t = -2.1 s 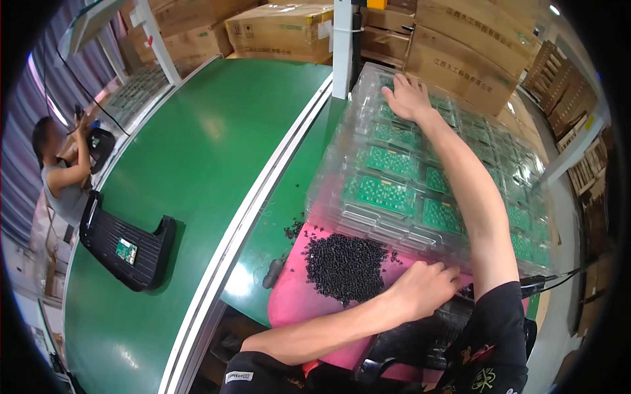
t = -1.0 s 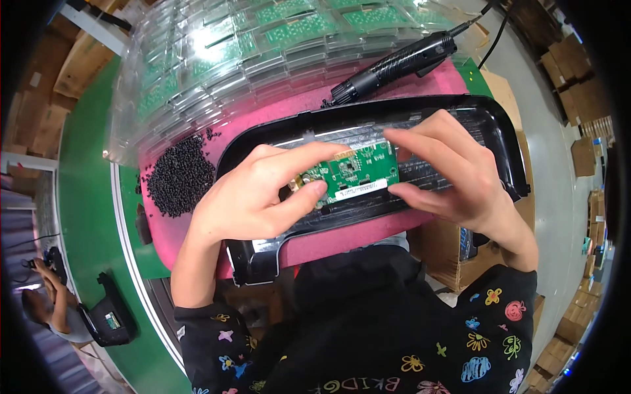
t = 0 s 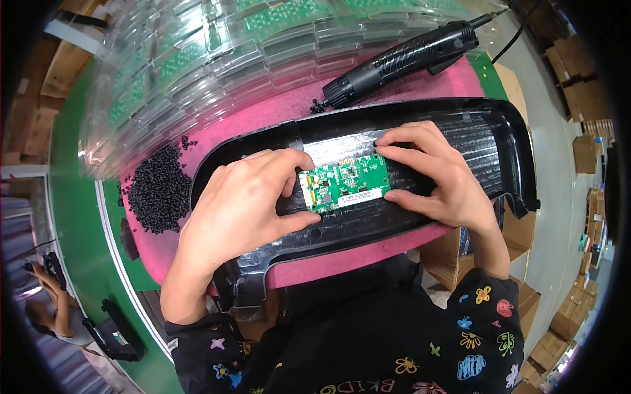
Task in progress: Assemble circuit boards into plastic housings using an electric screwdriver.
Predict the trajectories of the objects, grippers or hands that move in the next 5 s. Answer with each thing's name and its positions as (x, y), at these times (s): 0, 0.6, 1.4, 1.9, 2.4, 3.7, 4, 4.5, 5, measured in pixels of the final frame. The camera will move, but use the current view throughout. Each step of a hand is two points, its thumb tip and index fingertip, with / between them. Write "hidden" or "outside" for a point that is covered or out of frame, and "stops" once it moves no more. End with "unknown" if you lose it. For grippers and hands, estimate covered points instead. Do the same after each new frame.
green circuit board: (345, 183) (340, 188) (330, 187) stops
black electric screwdriver: (402, 63) (402, 63) (430, 31) (456, 130) (458, 192) (475, 192) (484, 111) (461, 94) (454, 194)
left hand: (304, 216)/(303, 168) (316, 211)/(299, 152) (310, 175)/(287, 136) (315, 195)/(317, 161) (318, 220)/(318, 210) (311, 180)/(303, 176) (314, 191)/(303, 183) (308, 200)/(304, 186) (315, 193)/(311, 180)
right hand: (395, 194)/(385, 150) (465, 99)/(473, 47) outside (578, 87)/outside unknown

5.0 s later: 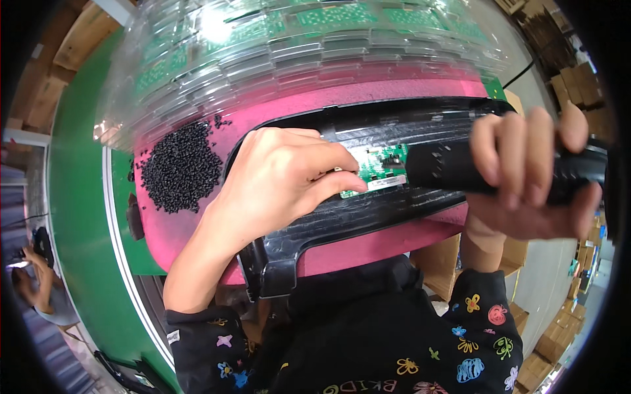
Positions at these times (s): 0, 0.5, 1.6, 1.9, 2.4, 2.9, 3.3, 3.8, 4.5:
black electric screwdriver: (503, 167) (497, 190) (453, 103) (444, 79) (493, 175) (484, 189) (469, 187) (458, 244) (531, 211)
left hand: (350, 180)/(347, 167) (361, 189)/(357, 172) (321, 122)/(304, 136) (324, 153)/(325, 149) (350, 162)/(354, 153) (345, 162)/(356, 151) (328, 149)/(327, 144) (339, 178)/(325, 160) (356, 205)/(367, 167)
right hand: (593, 215)/(574, 141) (585, 258)/(587, 170) (435, 111)/(381, 64) (388, 85)/(350, 53) unknown

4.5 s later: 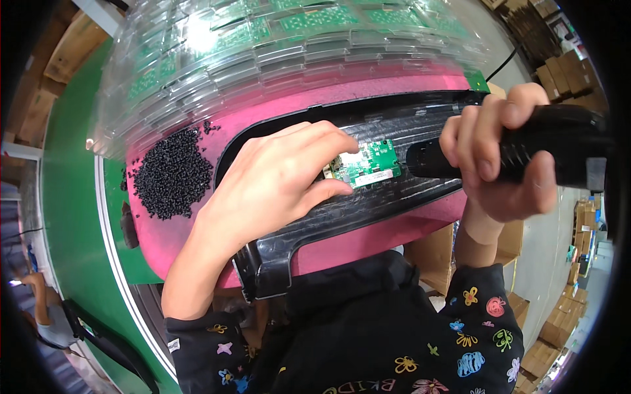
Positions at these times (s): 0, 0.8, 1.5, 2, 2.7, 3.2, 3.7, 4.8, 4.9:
green circuit board: (365, 165) (365, 165) (363, 171) (379, 271) (59, 297) (72, 293) (121, 368) stops
black plastic housing: (380, 169) (380, 169) (388, 167) (433, 219) (56, 292) (67, 292) (115, 366) stops
black electric screwdriver: (508, 148) (482, 112) (476, 83) stops
clear plastic tray: (276, 25) (276, 25) (276, 25) (276, 25) (276, 25) (247, 16) outside (568, 289) (561, 298)
left hand: (343, 188)/(349, 149) (277, 141)/(280, 104) (284, 139)/(282, 129) (249, 257)/(280, 220) (91, 325)/(75, 307) (79, 299)/(80, 303) (105, 307)/(76, 286) (404, 232)/(404, 224) (405, 228)/(405, 221)
right hand: (554, 168)/(507, 102) (509, 83)/(470, 70) unknown

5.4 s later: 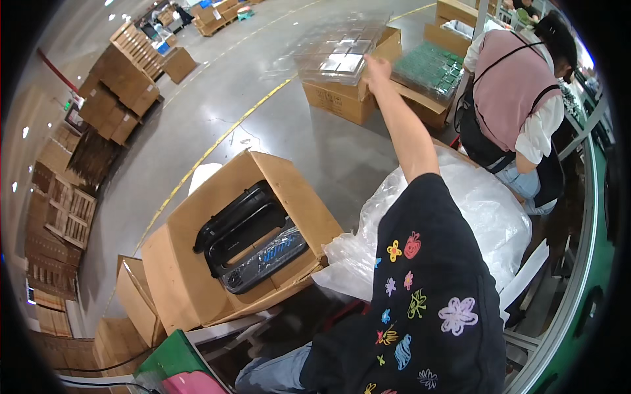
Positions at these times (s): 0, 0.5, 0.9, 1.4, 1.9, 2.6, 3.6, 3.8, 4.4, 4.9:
black plastic housing: (264, 260) (264, 260) (272, 253) (270, 266) (210, 250) outside outside stops
right hand: (367, 54)/(375, 55) (272, 214)/(269, 210) (295, 259)/(284, 243) (294, 255)/(283, 234) (251, 225)/(252, 214) outside outside outside outside outside

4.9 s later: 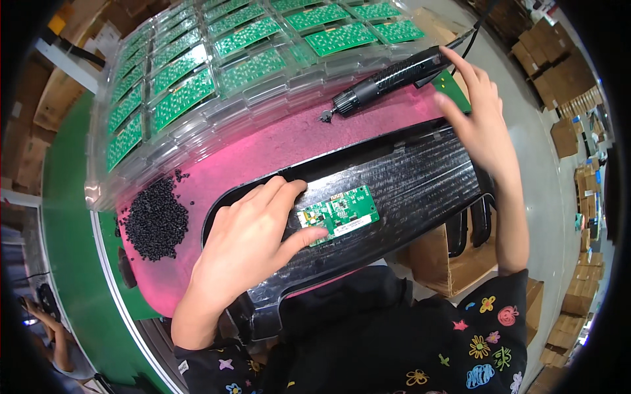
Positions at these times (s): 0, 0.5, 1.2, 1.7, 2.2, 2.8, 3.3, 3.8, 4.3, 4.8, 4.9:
black electric screwdriver: (392, 80) (388, 59) (469, 193) (470, 225) (469, 238) (451, 247) (444, 232) (466, 148) (454, 110) (432, 106) (424, 132)
green circuit board: (339, 215) (338, 201) stops
left hand: (319, 234)/(303, 188) (313, 198)/(293, 181) (317, 249)/(315, 237) (290, 197)/(292, 193) (316, 216)/(317, 207) (323, 234)/(317, 218) (309, 224)/(309, 213) (312, 212)/(296, 205) (313, 228)/(308, 216) (306, 232)/(299, 224) (309, 229)/(302, 221)
right hand: (440, 99)/(443, 61) (402, 32)/(385, 21) (587, 133)/(486, 91) (581, 267)/(547, 169) (566, 312)/(584, 221) (555, 324)/(566, 234) (531, 321)/(540, 222) (561, 193)/(472, 96) (465, 119)/(405, 89) (440, 122)/(387, 88) (508, 146)/(429, 89)

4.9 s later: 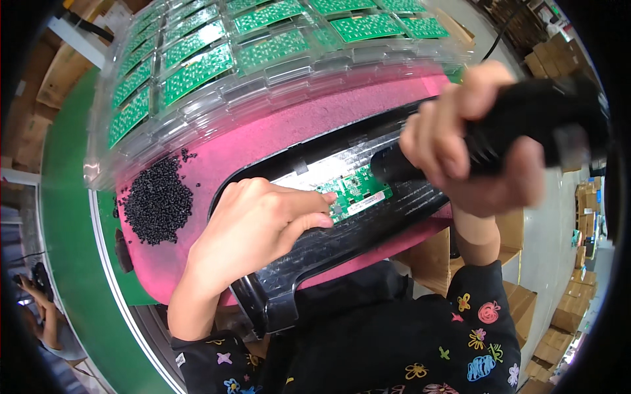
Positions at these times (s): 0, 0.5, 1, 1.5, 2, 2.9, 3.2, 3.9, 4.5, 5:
black electric screwdriver: (488, 133) (473, 214) (435, 146) (399, 121) (483, 191) (438, 235) (423, 240) (516, 206) (513, 154) (460, 88)
left hand: (322, 220)/(314, 211) (336, 230)/(329, 214) (298, 179)/(291, 174) (300, 195)/(290, 186) (332, 209)/(327, 192) (313, 179)/(310, 167) (314, 188)/(309, 177) (338, 237)/(337, 157) (258, 162)/(248, 144) (274, 174)/(272, 149)
right hand: (548, 158)/(476, 88) (578, 280)/(555, 163) (468, 195)/(373, 106) (393, 176)/(330, 100) unknown

